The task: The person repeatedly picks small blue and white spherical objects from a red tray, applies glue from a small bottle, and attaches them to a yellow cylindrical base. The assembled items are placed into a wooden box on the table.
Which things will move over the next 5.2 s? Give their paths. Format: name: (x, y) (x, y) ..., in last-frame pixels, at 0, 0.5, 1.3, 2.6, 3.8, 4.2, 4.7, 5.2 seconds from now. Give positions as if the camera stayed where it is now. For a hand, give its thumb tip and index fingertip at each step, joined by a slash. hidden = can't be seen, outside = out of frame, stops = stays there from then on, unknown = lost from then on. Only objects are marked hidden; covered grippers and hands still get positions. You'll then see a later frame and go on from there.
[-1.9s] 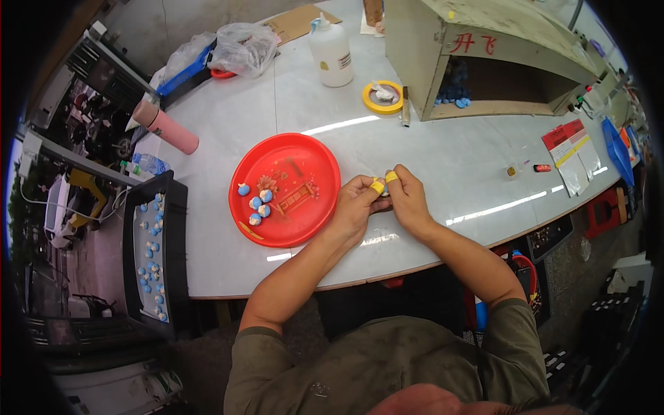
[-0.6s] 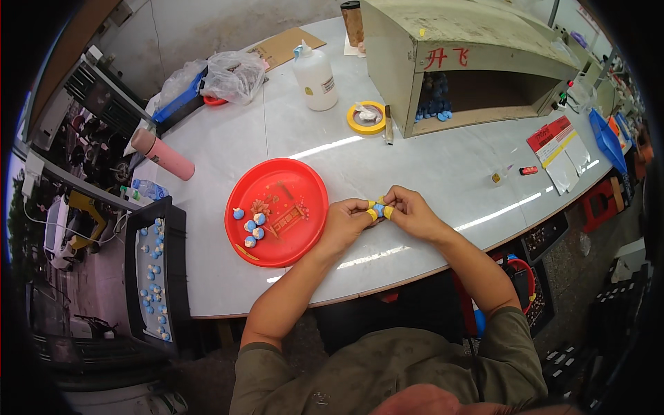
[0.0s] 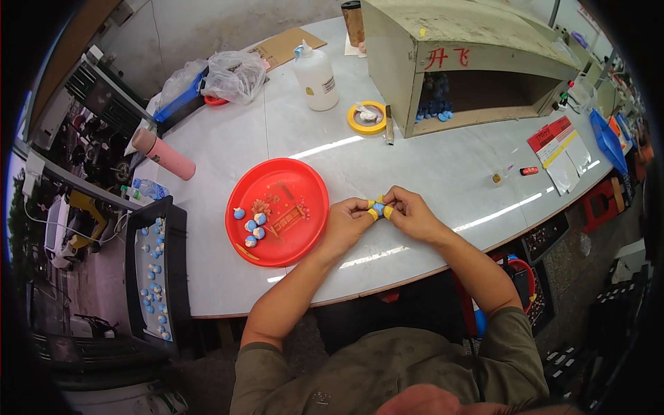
blue and white spherical toy part: (379, 209) (378, 207) (377, 205) (375, 207) hidden (274, 221) stops
small glue bottle: (498, 177) (498, 177) (498, 177) (498, 177) (498, 177) (498, 177) (504, 181) (443, 181)
left hand: (374, 213)/(375, 207) (373, 210)/(376, 204) (369, 199)/(376, 206) (369, 203)/(370, 203) (318, 208)/(309, 193) (377, 201)/(378, 195) (368, 201)/(372, 196) (378, 210)/(379, 201)
right hand: (388, 211)/(382, 205) (388, 209)/(382, 203) (383, 203)/(380, 200) (383, 203)/(379, 194) (414, 107)/(418, 99) (389, 212)/(381, 184) (496, 184)/(515, 176) (441, 190)/(446, 176)

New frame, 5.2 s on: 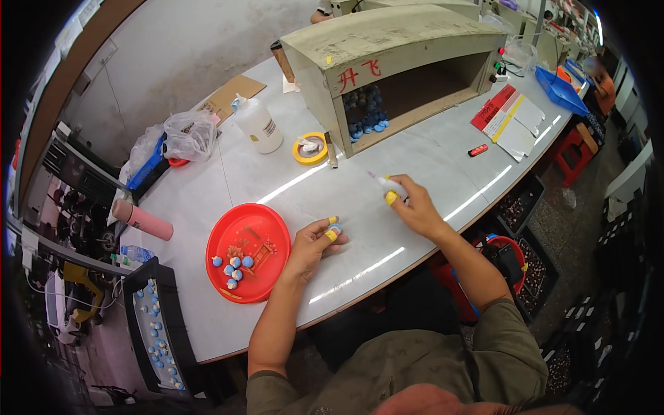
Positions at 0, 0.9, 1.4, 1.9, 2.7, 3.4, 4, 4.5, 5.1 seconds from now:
blue and white spherical toy part: (336, 229) (353, 242) (352, 242) (349, 238) (350, 240) (344, 231) (339, 232) (341, 231) (334, 221)
small glue bottle: (392, 188) (379, 240) (376, 242) (373, 247) (375, 247) (440, 178) (448, 172) stops
left hand: (338, 230)/(339, 222) (352, 247)/(355, 236) (354, 245)/(356, 237) (350, 239)/(352, 234) (351, 241)/(352, 236) (345, 235)/(345, 226) (340, 236)/(339, 226) (343, 234)/(341, 227) (337, 225)/(334, 216)
right hand: (392, 197)/(395, 182) (371, 244)/(371, 231) (369, 245)/(368, 234) (367, 250)/(367, 238) (368, 248)/(368, 236) (436, 182)/(439, 171) (399, 164)/(396, 155) (377, 135)/(371, 129) (366, 167)/(367, 162)

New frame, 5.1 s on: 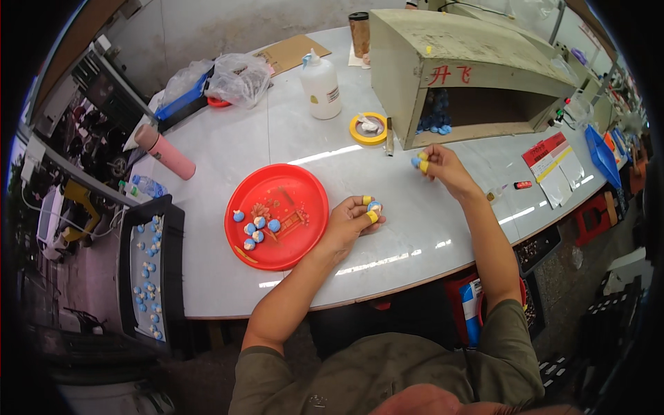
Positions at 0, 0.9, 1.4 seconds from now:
small blue cap piece: (416, 162) (383, 199) (385, 203)
right hand: (419, 163)/(421, 159) (387, 207)/(382, 194) (392, 211)/(386, 197)

